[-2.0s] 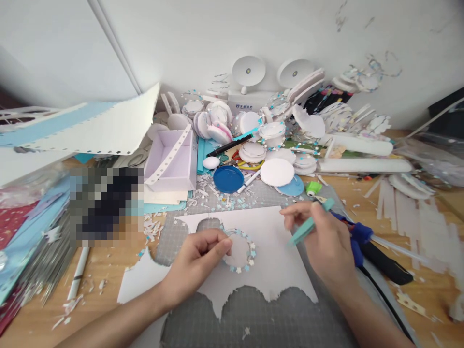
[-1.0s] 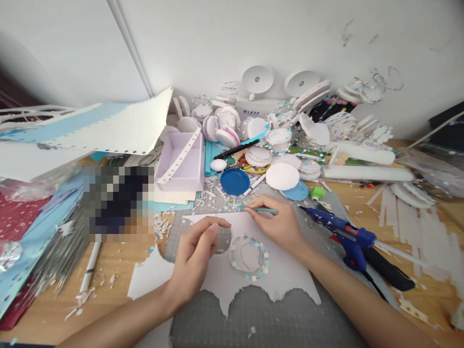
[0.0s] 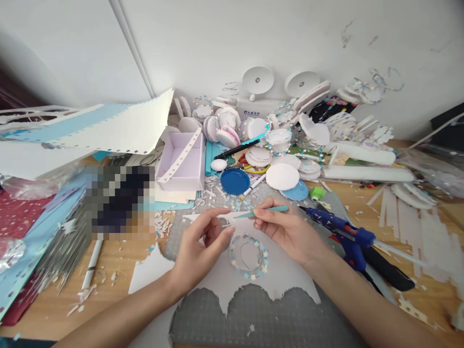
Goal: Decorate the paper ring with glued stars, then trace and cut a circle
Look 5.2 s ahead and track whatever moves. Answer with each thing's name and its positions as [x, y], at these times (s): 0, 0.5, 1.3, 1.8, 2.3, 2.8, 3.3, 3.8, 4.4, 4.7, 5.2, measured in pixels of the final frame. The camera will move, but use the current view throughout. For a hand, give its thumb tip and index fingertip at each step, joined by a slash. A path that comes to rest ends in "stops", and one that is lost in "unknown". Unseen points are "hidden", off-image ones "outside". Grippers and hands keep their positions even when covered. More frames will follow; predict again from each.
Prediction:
teal tweezers: [261, 212] [269, 214] [294, 219] [328, 240] [282, 301] [217, 302] [224, 273] [227, 286] [227, 288] [228, 290] [229, 311]
blue hot glue gun: [347, 234] [347, 234] [347, 234] [347, 234] [347, 234] [347, 234] [382, 219] [309, 237] [309, 240] [308, 242] [341, 232]
small white paper star: [230, 217] [231, 224] hidden hidden hidden [222, 234] [236, 225] [244, 242] [246, 245] [245, 245] hidden
left hand: [231, 227]/[230, 212] [227, 228]/[230, 231] [231, 227]/[235, 230] [229, 190]/[231, 189] [281, 281]/[276, 319] [224, 262]/[219, 292] [234, 241]/[226, 263] [236, 263]/[219, 280] [237, 267]/[215, 277] [237, 269]/[219, 286] [243, 275]/[236, 309]
right hand: [256, 212]/[264, 211] [263, 213]/[270, 213] [284, 218]/[290, 220] [312, 235]/[319, 237] [291, 310]/[280, 318] [340, 261]/[363, 252] [337, 226]/[362, 235] [295, 243]/[302, 258] [290, 244]/[291, 242] [289, 242]/[295, 242] [331, 241]/[343, 242]

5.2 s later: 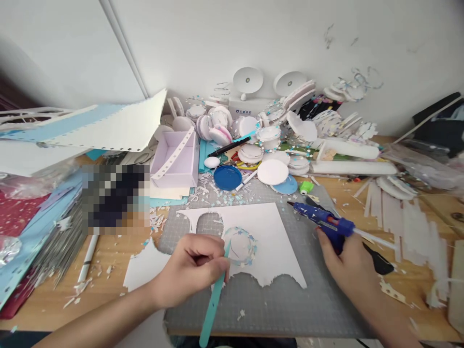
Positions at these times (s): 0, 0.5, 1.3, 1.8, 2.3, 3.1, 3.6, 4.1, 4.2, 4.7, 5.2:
teal tweezers: [216, 292] [250, 302] [303, 217] [278, 220] [270, 225] [267, 224] stops
small white paper star: hidden hidden hidden [243, 233] [237, 238] stops
left hand: [230, 260]/[223, 290] [245, 253]/[258, 280] [230, 242]/[224, 251] [233, 243]/[219, 258] [232, 255]/[225, 263] [232, 252]/[227, 263] [233, 252]/[229, 263] [232, 252]/[231, 263] [233, 252]/[230, 263] [232, 252]/[230, 264] [233, 248]/[226, 262]
right hand: [318, 231]/[330, 232] [304, 288]/[323, 294] [284, 213]/[293, 218] [267, 220]/[272, 226] [258, 225]/[264, 230] [257, 223]/[260, 229] stops

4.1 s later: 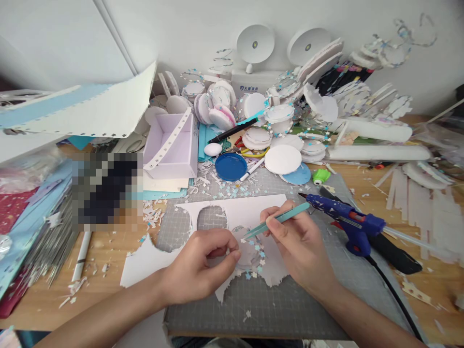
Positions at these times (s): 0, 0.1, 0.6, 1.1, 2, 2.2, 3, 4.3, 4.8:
teal tweezers: [277, 220] [277, 220] [281, 221] [279, 220] [300, 215] [303, 225] [292, 216] [296, 210] [267, 177]
star-decorated ring: [248, 254] [248, 254] [247, 255] [246, 255] [236, 231] [235, 234] [238, 239] [240, 246] [242, 247]
left hand: [236, 254]/[235, 266] [237, 254]/[234, 266] [236, 254]/[234, 268] [237, 250]/[230, 265] [214, 215]/[205, 232] [213, 222]/[207, 239] [234, 232]/[225, 246] [235, 236]/[224, 252] [240, 240]/[229, 256]
right hand: [269, 221]/[271, 224] [268, 221]/[270, 224] [270, 223]/[274, 227] [268, 221]/[272, 225] [291, 215]/[294, 213] [285, 230]/[292, 226] [280, 214]/[276, 219] [305, 178]/[282, 197] [266, 173]/[261, 178]

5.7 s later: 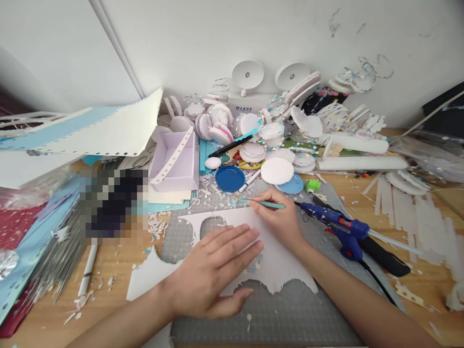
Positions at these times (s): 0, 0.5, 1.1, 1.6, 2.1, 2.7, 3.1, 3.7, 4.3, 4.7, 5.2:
teal tweezers: [264, 203] [264, 202] [266, 202] [270, 201] [270, 201] [298, 209] [310, 228] [292, 240] [291, 238] [307, 216] [288, 227]
star-decorated ring: [255, 263] [255, 263] [255, 263] [255, 263] [255, 263] [246, 245] [246, 241] [244, 244] [243, 244] [240, 256] [246, 242]
left hand: [246, 288]/[263, 248] [249, 270]/[260, 246] [247, 270]/[263, 238] [233, 248]/[240, 222] [211, 215]/[213, 236] [225, 229]/[222, 246] [219, 222]/[217, 239] [218, 224]/[218, 242] [218, 225]/[216, 242] [220, 227]/[212, 247] [234, 239]/[238, 235]
right hand: [251, 201]/[255, 204] [252, 201]/[256, 204] [254, 199]/[259, 203] [257, 198]/[261, 200] [256, 198]/[262, 201] [282, 210]/[290, 208] [297, 231]/[304, 226] [279, 247]/[286, 241] [276, 244]/[287, 241] [294, 215]/[304, 214] [282, 226]/[290, 226]

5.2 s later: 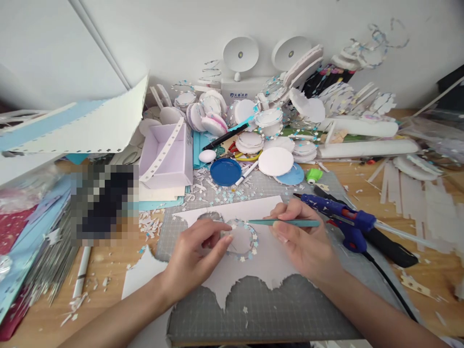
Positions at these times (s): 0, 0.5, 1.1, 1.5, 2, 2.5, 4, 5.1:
teal tweezers: [284, 223] [272, 255] [287, 249] [286, 254] [284, 255] [283, 255] [290, 208] [296, 218]
left hand: [228, 237]/[232, 232] [227, 243]/[232, 238] [223, 238]/[227, 238] [231, 248]/[235, 249] [229, 249]/[236, 248] [230, 249]/[233, 255] [187, 210]/[186, 209] [222, 207]/[222, 218]
right hand: [278, 222]/[287, 223] [262, 258]/[265, 262] [267, 251]/[274, 247] [265, 256]/[271, 253] [265, 256]/[270, 255] [262, 258]/[269, 257] [278, 205]/[283, 205] [286, 219]/[291, 217]

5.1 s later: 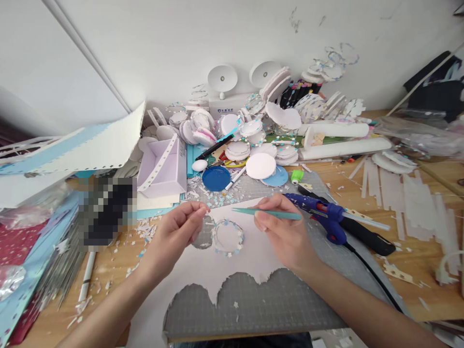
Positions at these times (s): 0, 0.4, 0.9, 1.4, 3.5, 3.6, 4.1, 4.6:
teal tweezers: [268, 213] [268, 229] [266, 231] [265, 230] [198, 295] [196, 300] [197, 297] [203, 295]
blue hot glue gun: [320, 211] [320, 211] [320, 211] [320, 211] [320, 211] [320, 211] [340, 181] [282, 225]
left hand: [206, 207]/[208, 218] [222, 223]/[225, 230] [221, 228]/[225, 232] [222, 230]/[225, 231] [209, 257]/[207, 282] [210, 260]/[205, 286] [211, 254]/[205, 283] [219, 266]/[195, 290]
right hand: [259, 214]/[265, 212] [254, 232]/[263, 228] [253, 234]/[262, 231] [255, 234]/[264, 232] [351, 276]/[371, 281] [338, 249]/[353, 237] [312, 201]/[336, 206] [274, 236]/[283, 249]

